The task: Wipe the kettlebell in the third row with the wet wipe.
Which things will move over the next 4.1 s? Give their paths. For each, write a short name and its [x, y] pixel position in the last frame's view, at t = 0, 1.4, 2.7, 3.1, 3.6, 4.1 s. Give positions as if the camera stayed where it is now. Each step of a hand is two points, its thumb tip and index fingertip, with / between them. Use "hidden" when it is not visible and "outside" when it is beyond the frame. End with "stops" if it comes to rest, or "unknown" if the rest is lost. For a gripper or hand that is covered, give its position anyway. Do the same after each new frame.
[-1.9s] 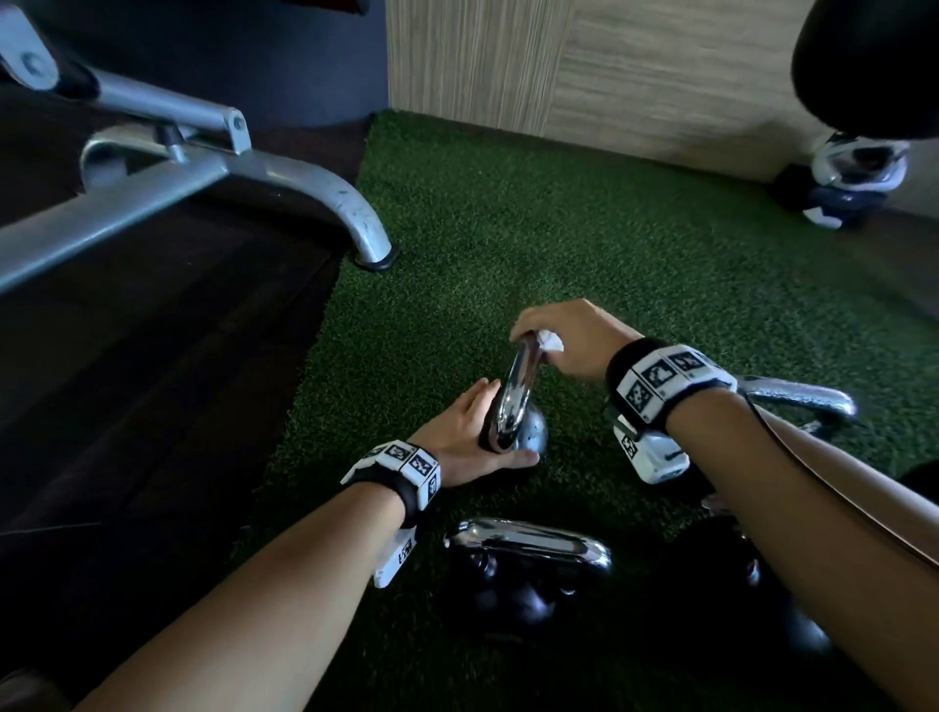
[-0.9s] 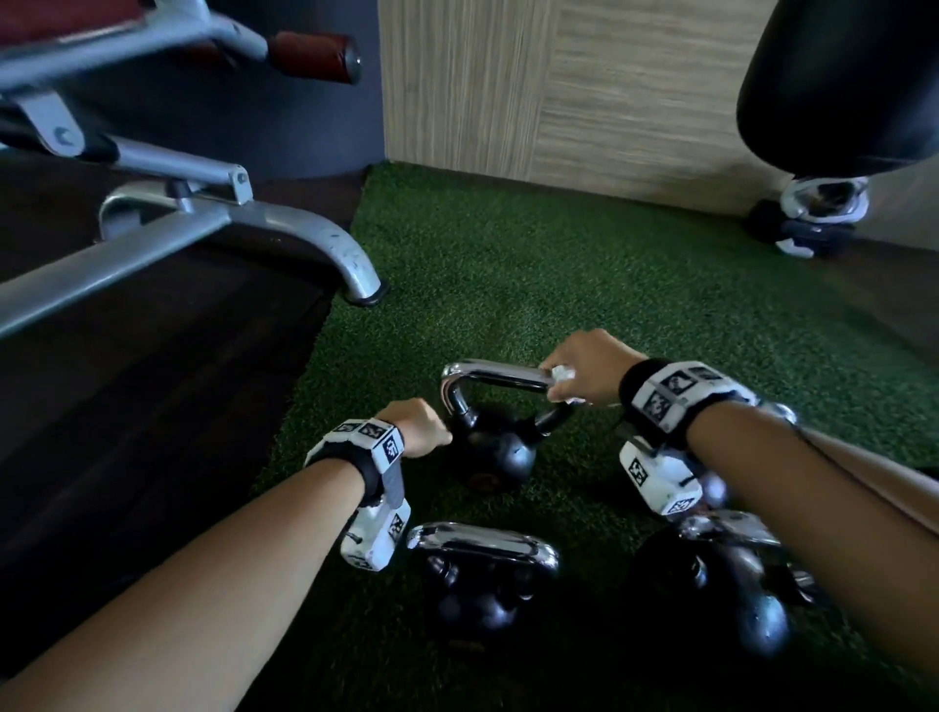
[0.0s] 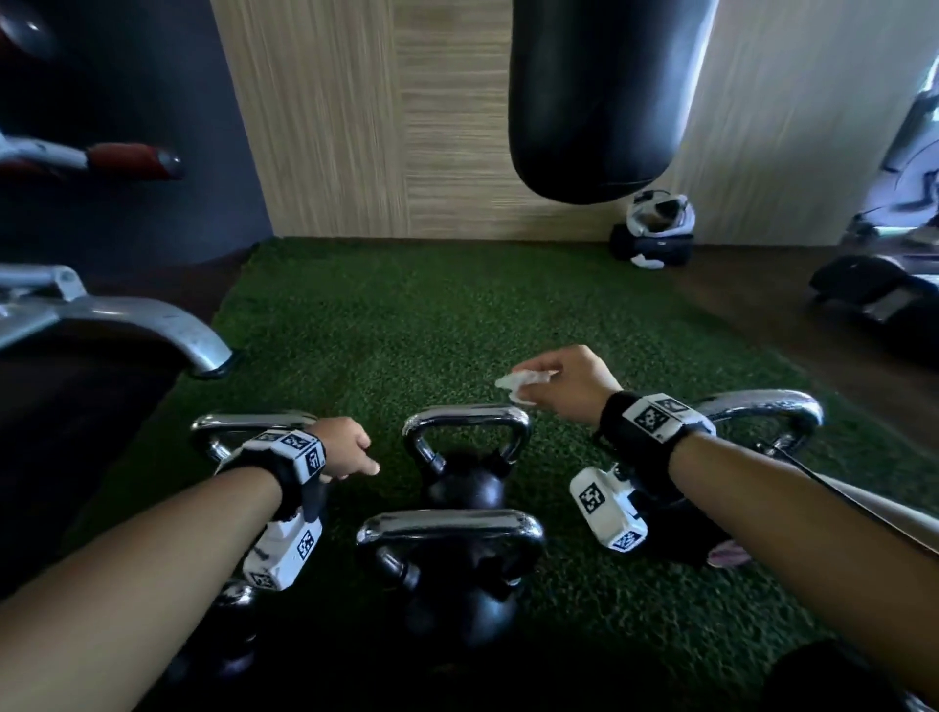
white wet wipe: [521, 383] [526, 421] [483, 357] [466, 392] [448, 410] [407, 421]
left hand: [378, 472]/[368, 449] [461, 480]/[434, 469] [479, 341]/[483, 350] [462, 387]/[471, 373] [445, 405]/[454, 411] [398, 422]/[408, 410]
right hand: [515, 396]/[513, 378] [545, 413]/[531, 424] [484, 357]/[495, 346] [540, 401]/[531, 394] [483, 472]/[492, 457] [486, 473]/[495, 459]

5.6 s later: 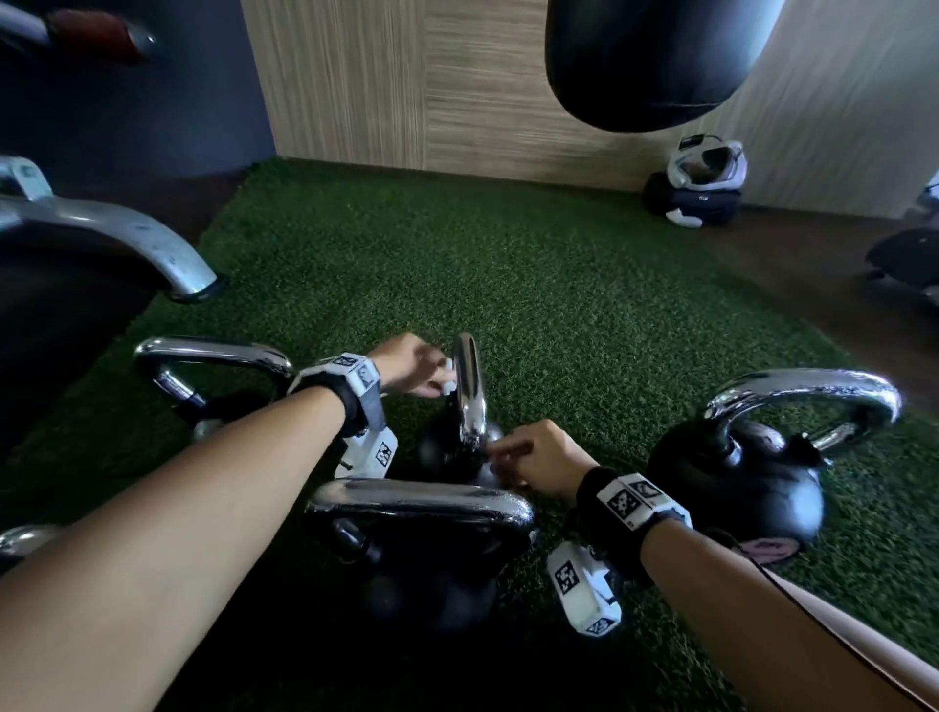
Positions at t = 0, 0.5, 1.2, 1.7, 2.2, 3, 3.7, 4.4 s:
white wet wipe: [450, 377] [449, 382] [453, 398] [457, 449] [452, 462] [468, 319] [513, 374] [486, 392]
left hand: [447, 372]/[440, 374] [457, 381]/[449, 380] [453, 407]/[449, 390] [459, 454]/[457, 435] [447, 451]/[445, 442] [448, 305]/[457, 313] [489, 481]/[490, 460] [465, 483]/[455, 458]
right hand: [491, 465]/[476, 454] [473, 433]/[479, 409] [473, 435]/[480, 412] [472, 437]/[479, 415] [470, 441]/[476, 415] [467, 325]/[470, 303] [510, 372]/[520, 360] [478, 388]/[482, 390]

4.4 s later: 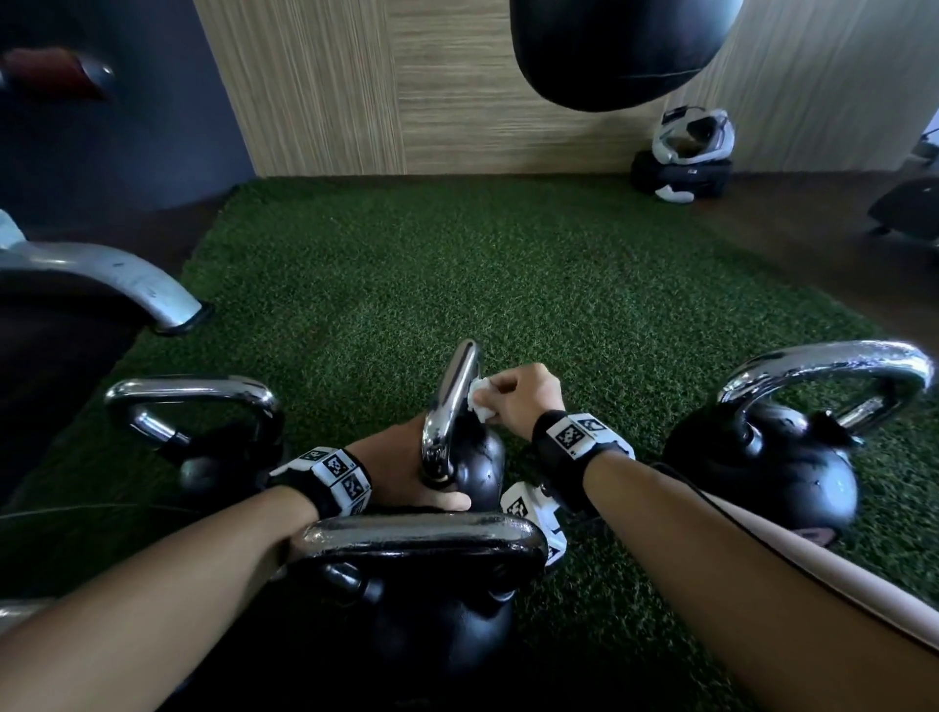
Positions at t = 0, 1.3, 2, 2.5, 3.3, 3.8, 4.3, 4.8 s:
white wet wipe: [483, 399] [452, 359] [460, 423] [417, 440] [456, 397] [479, 372] [473, 394] [491, 327]
left hand: [468, 500]/[455, 475] [465, 479]/[466, 422] [467, 477]/[460, 456] [463, 491]/[460, 460] [464, 485]/[448, 462] [468, 493]/[471, 469] [465, 491]/[452, 465] [439, 400]/[415, 415]
right hand: [473, 396]/[478, 398] [449, 364]/[447, 350] [457, 438]/[452, 413] [449, 439]/[436, 437] [459, 400]/[475, 387] [474, 373]/[493, 368] [466, 388]/[483, 374] [492, 323]/[479, 312]

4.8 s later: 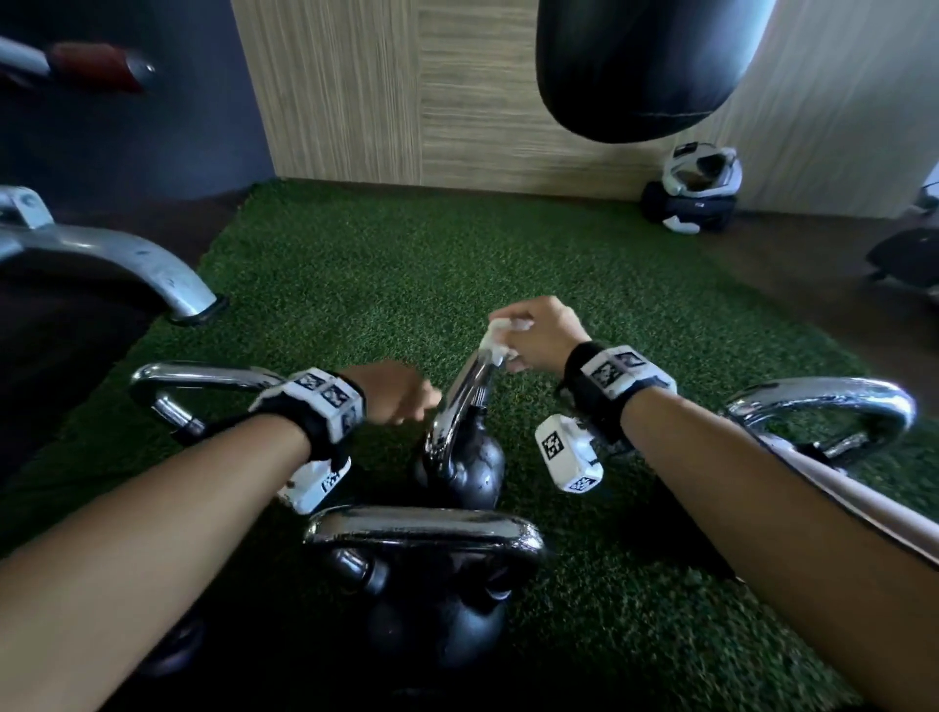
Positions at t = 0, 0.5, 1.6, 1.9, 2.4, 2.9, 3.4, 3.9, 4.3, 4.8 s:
white wet wipe: [502, 339] hidden [520, 465] [507, 491] [451, 523] [547, 547] [531, 597] outside [416, 581] [392, 480]
black kettlebell with chrome handle: [462, 429] [462, 434] [448, 460] stops
black kettlebell with chrome handle: [428, 590] [428, 590] [428, 590] [428, 590] [418, 591] [427, 600] [428, 607] [420, 661] stops
left hand: [448, 404]/[423, 418] [455, 421]/[424, 386] [287, 575]/[328, 546] [376, 650]/[376, 549] [407, 640]/[393, 562] [407, 635]/[392, 538] [408, 638]/[384, 543] [342, 601]/[343, 591] [395, 529]/[434, 525] [384, 482]/[389, 439]
right hand: [503, 336]/[491, 324] [493, 376]/[485, 373] [522, 475]/[491, 442] [507, 495]/[483, 461] [467, 522]/[442, 545] [544, 542]/[534, 538] [533, 614]/[533, 589] outside/[478, 702] [428, 616]/[453, 568] [566, 507]/[563, 488]

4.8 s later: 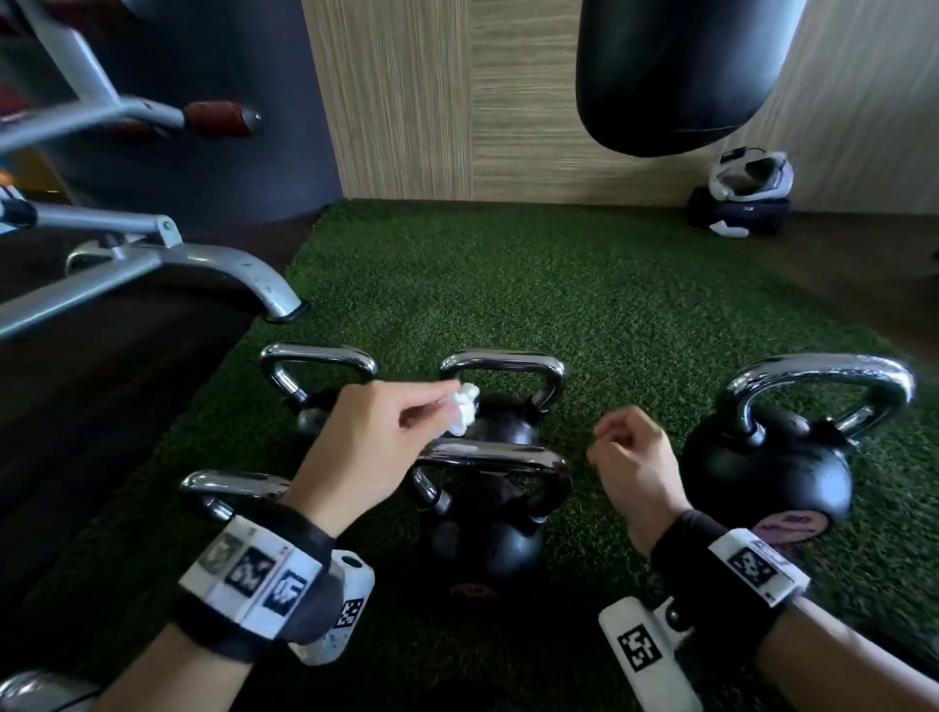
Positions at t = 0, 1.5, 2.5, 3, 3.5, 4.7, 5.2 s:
white wet wipe: [462, 408] [402, 508] [471, 455] [472, 430] [477, 413] [451, 572] [450, 424]
left hand: [457, 408]/[460, 381] [396, 497]/[415, 490] [473, 454]/[465, 484] [488, 413]/[489, 409] [473, 420]/[476, 412] [472, 559]/[473, 548] [447, 416]/[448, 410]
right hand: [592, 450]/[590, 434] [510, 529]/[526, 503] [515, 542]/[506, 527] [491, 527]/[510, 479] [493, 525]/[512, 475] [507, 527]/[513, 488] [464, 440]/[460, 396]

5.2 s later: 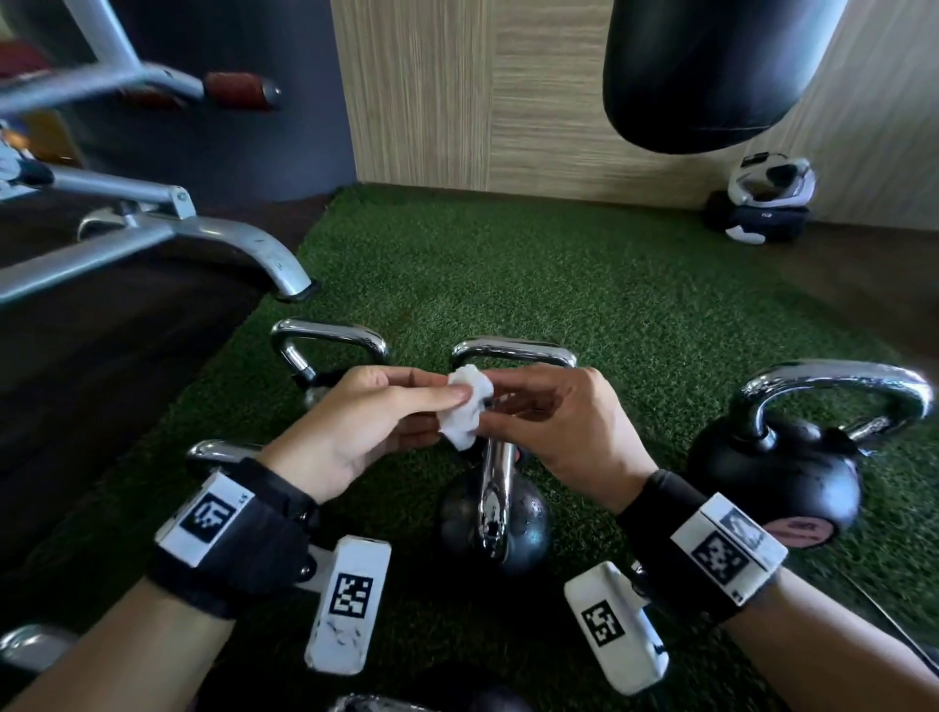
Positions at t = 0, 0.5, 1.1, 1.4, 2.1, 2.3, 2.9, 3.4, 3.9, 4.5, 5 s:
white wet wipe: [465, 407] [543, 421] [523, 431] [521, 403] [513, 420] [502, 437] [492, 521] [495, 535] [499, 506] [509, 465] [521, 423]
black kettlebell with chrome handle: [494, 502] [494, 502] [505, 490] [504, 488] [499, 481] [498, 477] [493, 475] [493, 494] stops
left hand: [464, 397]/[464, 393] [431, 487]/[460, 439] [528, 563]/[519, 469] [527, 566]/[521, 466] [515, 562]/[510, 473] [508, 550]/[509, 475] [489, 543]/[474, 523] [490, 570]/[497, 470] [511, 565]/[483, 530] [501, 578]/[517, 466] [497, 577]/[483, 456]
right hand: [479, 424]/[477, 379] [538, 426]/[543, 428] [514, 425]/[512, 439] [530, 405]/[524, 417] [523, 419]/[517, 409] [512, 445]/[509, 442] [499, 518]/[500, 512] [494, 521]/[476, 516] [494, 505]/[468, 495] [497, 481]/[497, 461] [506, 428]/[524, 425]

